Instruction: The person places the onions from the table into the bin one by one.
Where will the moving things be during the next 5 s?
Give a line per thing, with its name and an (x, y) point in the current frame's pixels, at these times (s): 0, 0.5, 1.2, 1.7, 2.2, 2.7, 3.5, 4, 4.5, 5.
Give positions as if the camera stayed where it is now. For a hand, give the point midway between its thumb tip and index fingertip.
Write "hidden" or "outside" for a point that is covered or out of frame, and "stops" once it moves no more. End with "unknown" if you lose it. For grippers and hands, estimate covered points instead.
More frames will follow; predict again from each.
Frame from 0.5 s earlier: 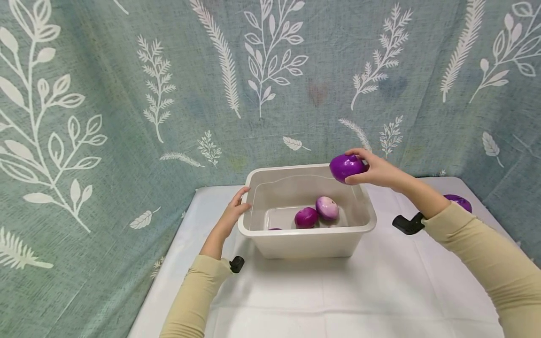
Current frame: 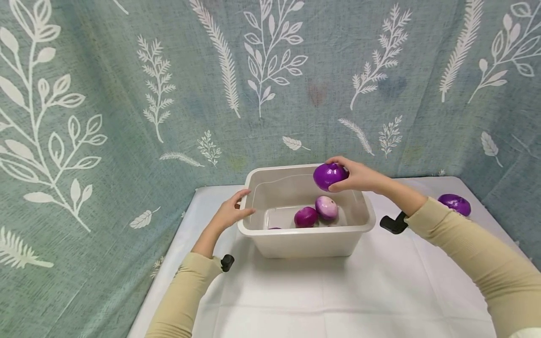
purple onion: (330, 177) (327, 185) (340, 211) stops
purple onion: (454, 206) (454, 206) (454, 206) (454, 206) (448, 201) (439, 209) (431, 202) (427, 194) (421, 186) (413, 175)
right hand: (318, 176) (319, 177) (398, 164) (435, 180) (434, 201) (420, 209) (415, 201) (409, 193) (404, 185) (397, 173)

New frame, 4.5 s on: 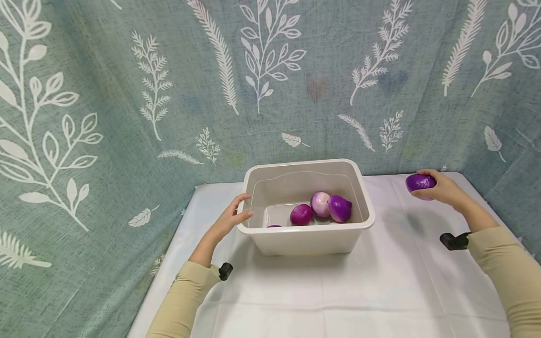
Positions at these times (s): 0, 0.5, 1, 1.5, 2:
purple onion: (420, 184) (412, 173) (390, 166) (356, 163) (327, 182)
right hand: (404, 181) (397, 169) (374, 163) (342, 161) (323, 163)

